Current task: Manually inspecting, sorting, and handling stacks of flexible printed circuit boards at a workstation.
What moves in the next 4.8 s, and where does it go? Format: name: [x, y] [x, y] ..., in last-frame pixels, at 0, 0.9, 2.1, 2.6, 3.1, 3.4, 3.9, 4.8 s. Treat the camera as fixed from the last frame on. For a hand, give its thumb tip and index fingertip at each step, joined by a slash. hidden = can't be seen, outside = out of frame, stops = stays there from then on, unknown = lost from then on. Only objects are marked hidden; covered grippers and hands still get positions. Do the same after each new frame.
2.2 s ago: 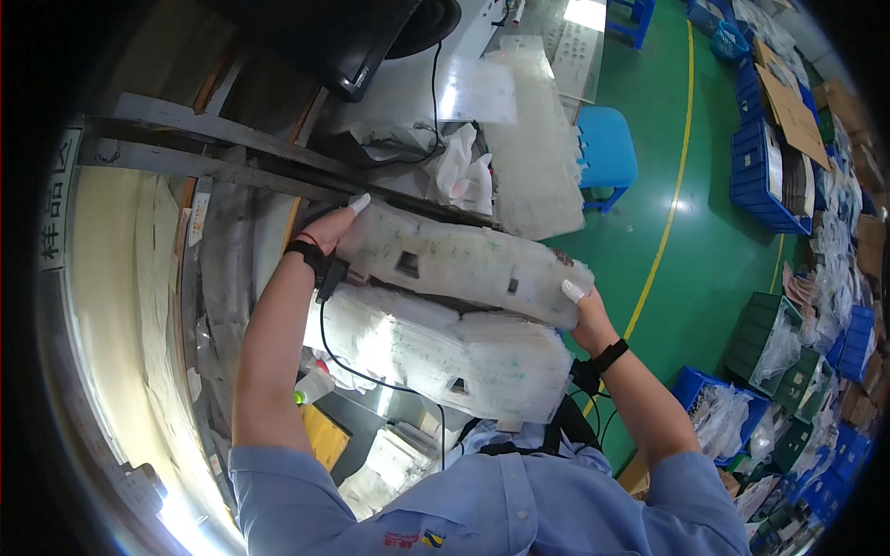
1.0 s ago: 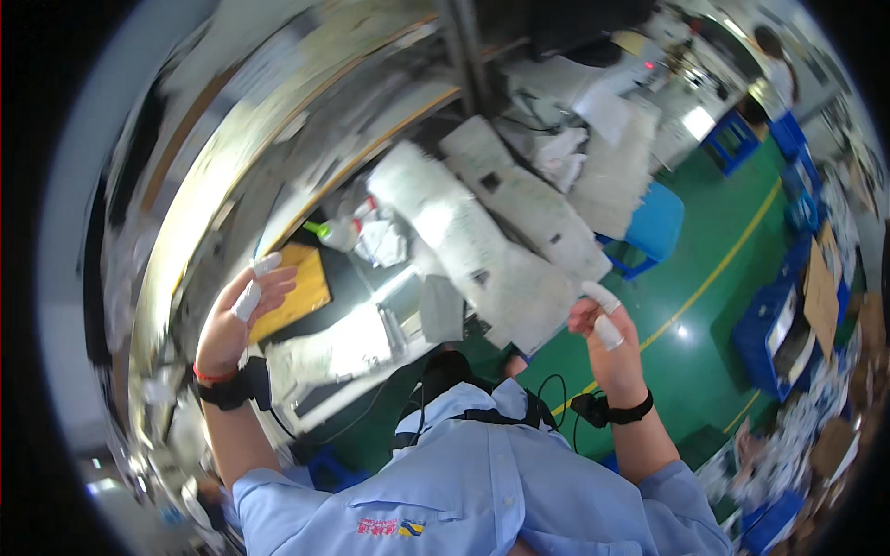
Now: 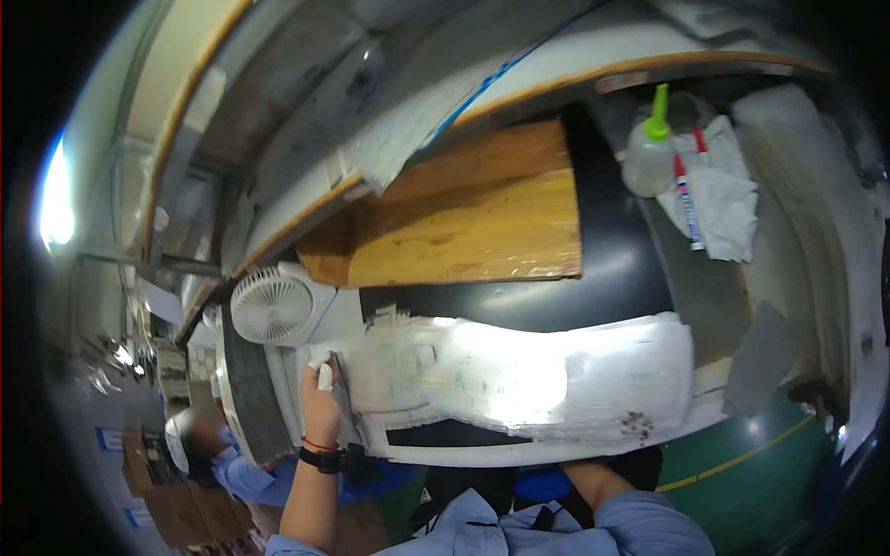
left hand: [324, 368]/[330, 356] [355, 377]/[359, 353] outside unknown
right hand: [523, 429]/[528, 414] [570, 416]/[570, 393] unknown

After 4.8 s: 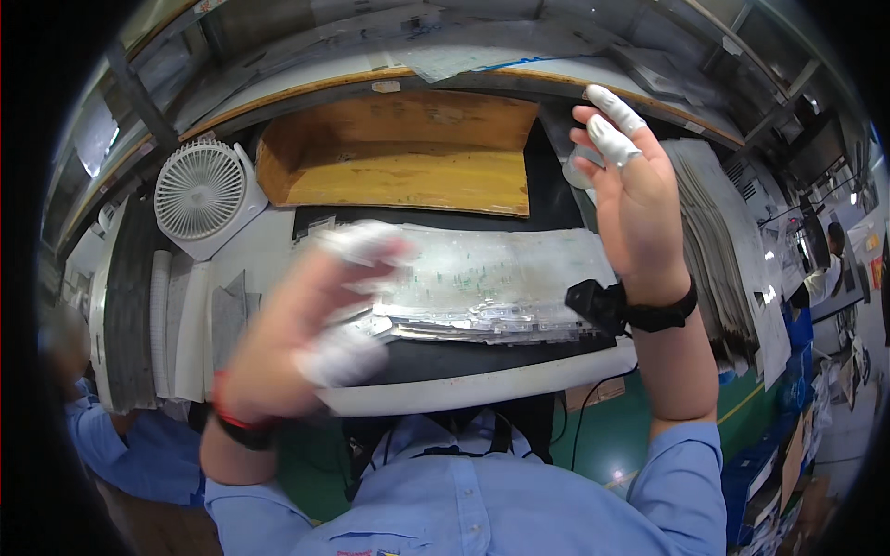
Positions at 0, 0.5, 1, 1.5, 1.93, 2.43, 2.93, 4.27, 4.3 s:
left hand: [369, 348]/[377, 239] [579, 340]/[578, 304] [492, 293]/[498, 242] [274, 220]/[277, 213] [290, 222]/[295, 209] [294, 261]/[297, 235] [271, 203]/[264, 184] [282, 249]/[293, 221] [288, 260]/[299, 225]
right hand: [604, 131]/[591, 95] [504, 173]/[551, 84] [562, 157]/[569, 116] [569, 249]/[566, 220] [592, 231]/[588, 204] [571, 233]/[559, 202] [551, 239]/[537, 205] [639, 175]/[631, 150] [634, 155]/[624, 131]

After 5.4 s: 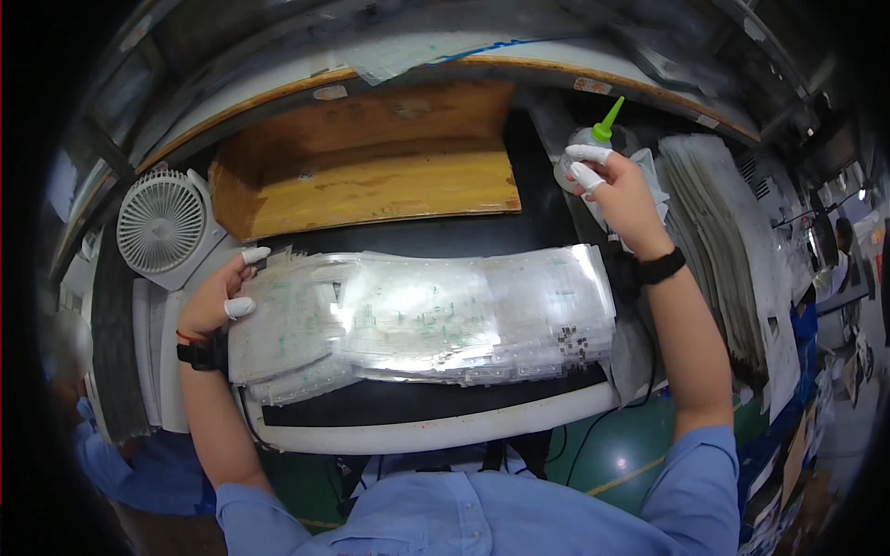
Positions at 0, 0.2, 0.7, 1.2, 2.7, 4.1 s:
left hand: [250, 305]/[269, 254] [254, 300]/[268, 249] [268, 314]/[275, 249] [264, 313]/[264, 247] [589, 378]/[575, 343] [180, 220]/[211, 206]
right hand: [583, 172]/[574, 153] [581, 188]/[570, 174] [584, 267]/[570, 233] [576, 296]/[575, 239] [468, 195]/[502, 116] [548, 190]/[546, 172]

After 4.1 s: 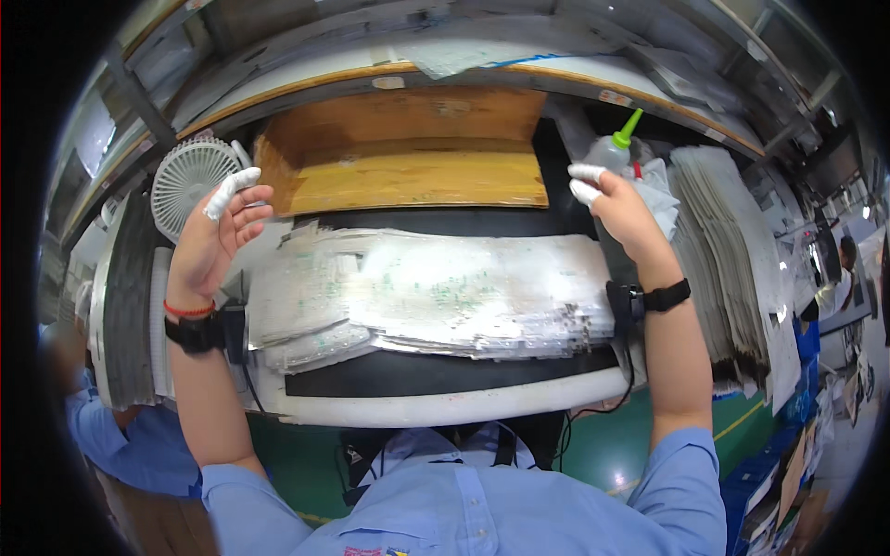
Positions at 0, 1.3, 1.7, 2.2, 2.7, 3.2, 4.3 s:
clear flexible circuit sheet: hidden hidden hidden hidden hidden [425, 281] [436, 261]
left hand: [228, 181]/[257, 174] [225, 205]/[240, 194] [200, 169]/[244, 140] [305, 181]/[277, 134] [272, 163]/[250, 128] [291, 230]/[298, 228] [261, 218]/[271, 214]
right hand: [572, 187]/[570, 173] [587, 241]/[576, 208] [413, 413]/[392, 312] [298, 373]/[311, 344] [295, 362]/[301, 316] [567, 177]/[564, 148] [601, 224]/[591, 206]

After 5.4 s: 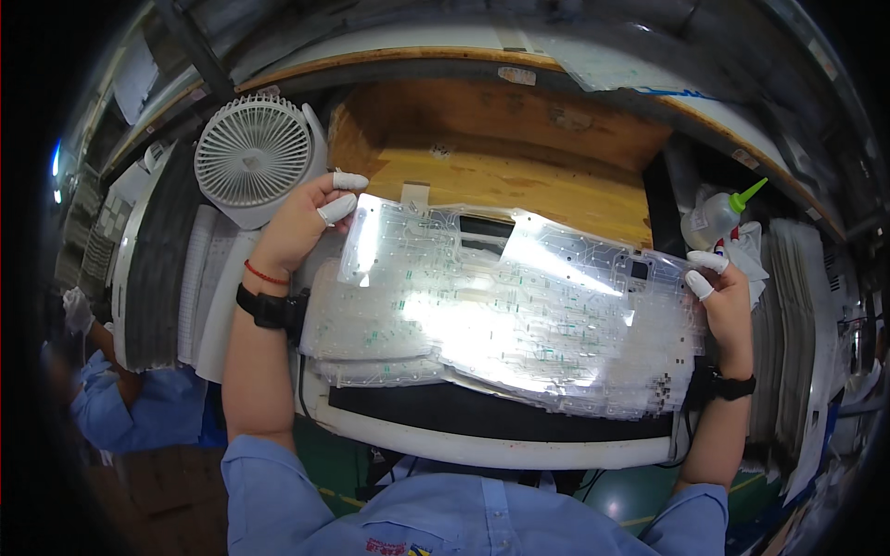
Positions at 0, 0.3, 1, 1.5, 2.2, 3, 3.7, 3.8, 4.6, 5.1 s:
clear flexible circuit sheet: [533, 267] [527, 268] [536, 234] [533, 243] [558, 250] [554, 238] [552, 246] [553, 243] [534, 248] [539, 247]
left hand: [351, 197]/[364, 186] [357, 216]/[370, 219] [349, 189]/[358, 203] [334, 191]/[345, 196] [305, 182]/[317, 163] [736, 367]/[703, 352] [434, 228]/[507, 218] [371, 182]/[451, 183] [357, 207]/[364, 203] [372, 195]/[380, 176]
right hand: [691, 277]/[690, 257] [692, 276]/[693, 245] [715, 257]/[705, 257] [704, 254]/[695, 260] [697, 251]/[686, 255] [705, 241]/[694, 251] [702, 249]/[688, 254] [701, 251]/[687, 255] [701, 274]/[694, 270] [702, 270]/[697, 266]

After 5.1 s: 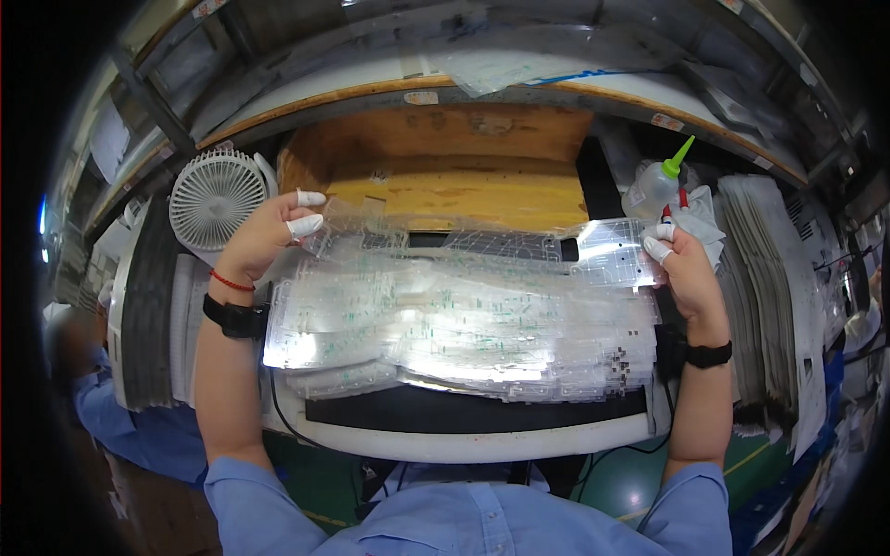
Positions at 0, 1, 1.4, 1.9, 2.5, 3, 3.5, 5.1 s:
clear flexible circuit sheet: [484, 250] [476, 228] [473, 241] [476, 216] [469, 223] [461, 194] [448, 198] [448, 198]
clear flexible circuit sheet: hidden hidden hidden hidden hidden [461, 299] [461, 299] [467, 268]
left hand: [320, 225]/[328, 208] [290, 219]/[301, 227] [294, 232]/[305, 240] [274, 218]/[288, 231] [298, 225]/[306, 202] [277, 208]/[288, 190] [315, 262]/[321, 229] [304, 230]/[314, 232]
right hand: [648, 242]/[642, 240] [652, 233]/[641, 228] [644, 238]/[637, 240] [667, 228]/[653, 229] [651, 237]/[650, 214] [643, 223]/[635, 206] [631, 272]/[623, 242] [636, 255]/[634, 234]

